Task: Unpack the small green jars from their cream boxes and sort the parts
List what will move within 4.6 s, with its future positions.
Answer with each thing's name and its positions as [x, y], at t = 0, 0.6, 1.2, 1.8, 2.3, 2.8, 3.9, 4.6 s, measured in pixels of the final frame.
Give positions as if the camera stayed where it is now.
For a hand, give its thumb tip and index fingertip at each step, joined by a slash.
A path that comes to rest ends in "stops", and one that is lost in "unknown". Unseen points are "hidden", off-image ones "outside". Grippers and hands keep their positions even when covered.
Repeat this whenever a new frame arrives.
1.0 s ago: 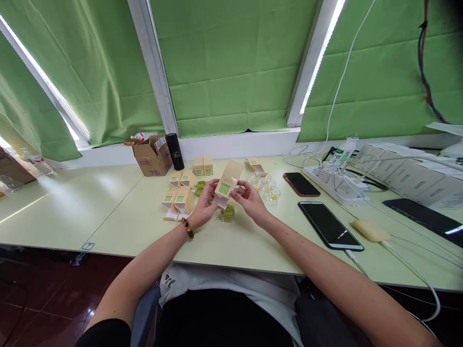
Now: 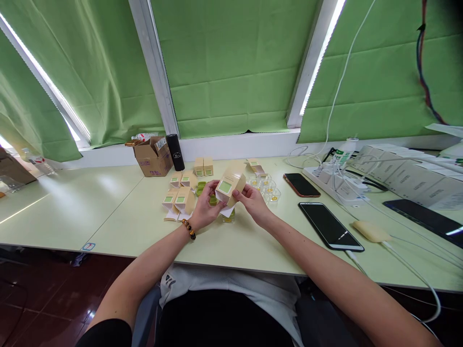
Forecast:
cream cardboard box: [231, 185] [236, 184] [217, 184] [228, 200] [228, 176] [231, 174] [243, 168] [246, 166]
left hand: [228, 202]/[220, 182] [214, 189]/[217, 187] [219, 192]/[216, 189] [216, 197]/[215, 198] [221, 185]/[217, 195] [226, 178]/[218, 189] [246, 162]/[241, 161] [243, 159]/[241, 157]
right hand: [233, 191]/[230, 186] [238, 186]/[238, 181] [233, 194]/[235, 183] [238, 190]/[241, 176] [237, 186]/[240, 193] [241, 183]/[242, 192] [235, 191]/[236, 200] [246, 183]/[246, 192]

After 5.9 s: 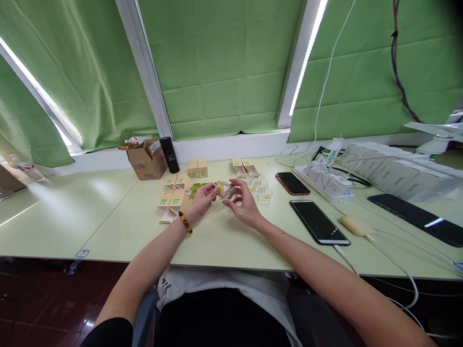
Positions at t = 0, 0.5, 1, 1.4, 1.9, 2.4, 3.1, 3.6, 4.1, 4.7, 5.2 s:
green jar cap: [220, 189] [225, 189] [230, 186] [221, 191] [223, 195] [224, 192] [211, 187] stops
clear plastic jar body: [227, 192] [226, 197] [231, 193] [229, 192] [230, 196] [228, 195] [225, 194] [230, 193] [244, 176] [259, 197] [256, 197]
left hand: [221, 189]/[222, 190] [223, 192]/[220, 186] [219, 192]/[219, 188] [228, 199]/[219, 187] [228, 202]/[226, 189] [222, 194]/[223, 189] [206, 184]/[207, 187] stops
right hand: [223, 201]/[230, 183] [223, 198]/[226, 186] [232, 191]/[232, 182] [226, 202]/[227, 188] [230, 196]/[227, 192] [223, 200]/[224, 187] [225, 201]/[226, 184] [230, 198]/[231, 187] [253, 173]/[252, 178] [261, 192]/[259, 196] [265, 195]/[262, 198]

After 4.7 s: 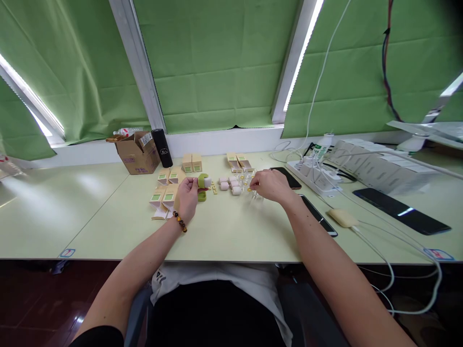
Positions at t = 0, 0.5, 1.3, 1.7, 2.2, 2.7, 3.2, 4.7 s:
green jar cap: [203, 180] [203, 180] [213, 190] [220, 188] [224, 187] [227, 185] [219, 186] hidden
white rounded insert: [208, 182] [208, 182] [220, 191] [220, 186] [223, 186] [220, 185] [214, 187] [219, 191]
left hand: [198, 175]/[198, 182] [199, 175]/[198, 182] [215, 184]/[212, 189] [225, 192]/[223, 194] [213, 191]/[215, 182] [214, 193]/[221, 186] [217, 192]/[216, 184] [220, 194]/[222, 186]
right hand: [255, 186]/[253, 190] [258, 189]/[255, 192] [215, 196]/[217, 184] [217, 194]/[221, 182] [220, 194]/[224, 181] [219, 193]/[222, 176] [219, 192]/[228, 177] [221, 190]/[215, 182]

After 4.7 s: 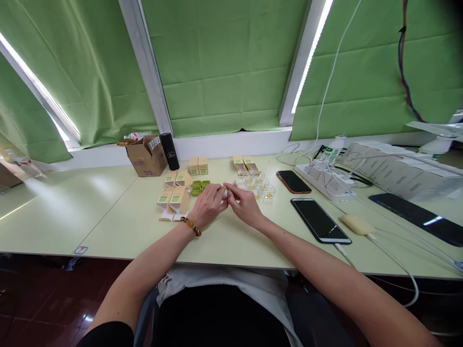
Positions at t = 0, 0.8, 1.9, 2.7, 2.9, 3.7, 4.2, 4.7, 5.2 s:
green jar cap: hidden [226, 191] [237, 178] [248, 172] [247, 172] [243, 176] [232, 183] [221, 186] [226, 190]
white rounded insert: [225, 194] [219, 192] [205, 179] [235, 190] [235, 190] [234, 193] [233, 195] hidden hidden
left hand: [226, 196]/[228, 189] [223, 195]/[221, 187] [201, 175]/[206, 176] [234, 194]/[232, 196] [234, 195]/[231, 198] [235, 197]/[233, 196] [219, 192]/[223, 181] [218, 191]/[217, 182] [222, 192]/[223, 183]
right hand: [228, 193]/[221, 185] [224, 198]/[221, 185] [236, 182]/[240, 175] [246, 175]/[251, 169] [245, 176]/[249, 168] [240, 180]/[244, 171] [234, 189]/[233, 175] [225, 200]/[227, 183] [224, 197]/[228, 185]

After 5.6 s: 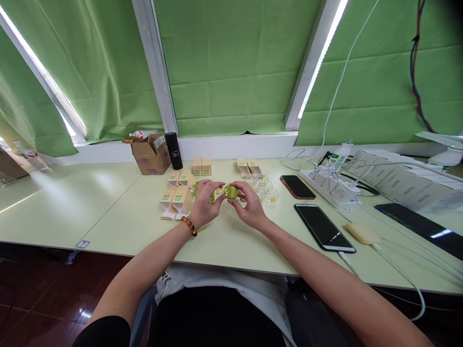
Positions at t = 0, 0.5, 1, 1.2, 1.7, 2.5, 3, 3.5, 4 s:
left hand: [224, 195]/[225, 186] [223, 193]/[224, 193] [223, 193]/[223, 195] [224, 194]/[223, 196] [225, 196]/[224, 184] [227, 199]/[227, 187] [229, 201]/[231, 191] [228, 199]/[228, 190] [223, 195]/[222, 185]
right hand: [229, 199]/[229, 186] [229, 199]/[227, 187] [229, 201]/[225, 187] [229, 201]/[224, 188] [231, 199]/[227, 184] [233, 200]/[227, 191] [233, 196]/[228, 197] [233, 197]/[230, 201] [231, 200]/[228, 203]

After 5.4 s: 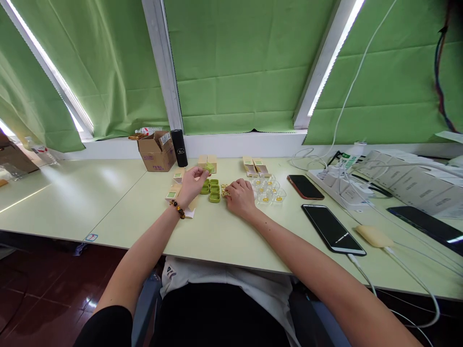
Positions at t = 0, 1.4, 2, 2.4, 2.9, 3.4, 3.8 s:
green jar cap: [208, 172] [205, 197] stops
left hand: [210, 171]/[206, 177] [202, 200]/[201, 202] [203, 200]/[202, 201] [204, 193]/[202, 193] [204, 170]/[204, 162] [210, 171]/[210, 163] [213, 171]/[215, 166]
right hand: [227, 195]/[225, 192] [227, 193]/[226, 195] [244, 175]/[239, 176] [228, 208]/[230, 209] stops

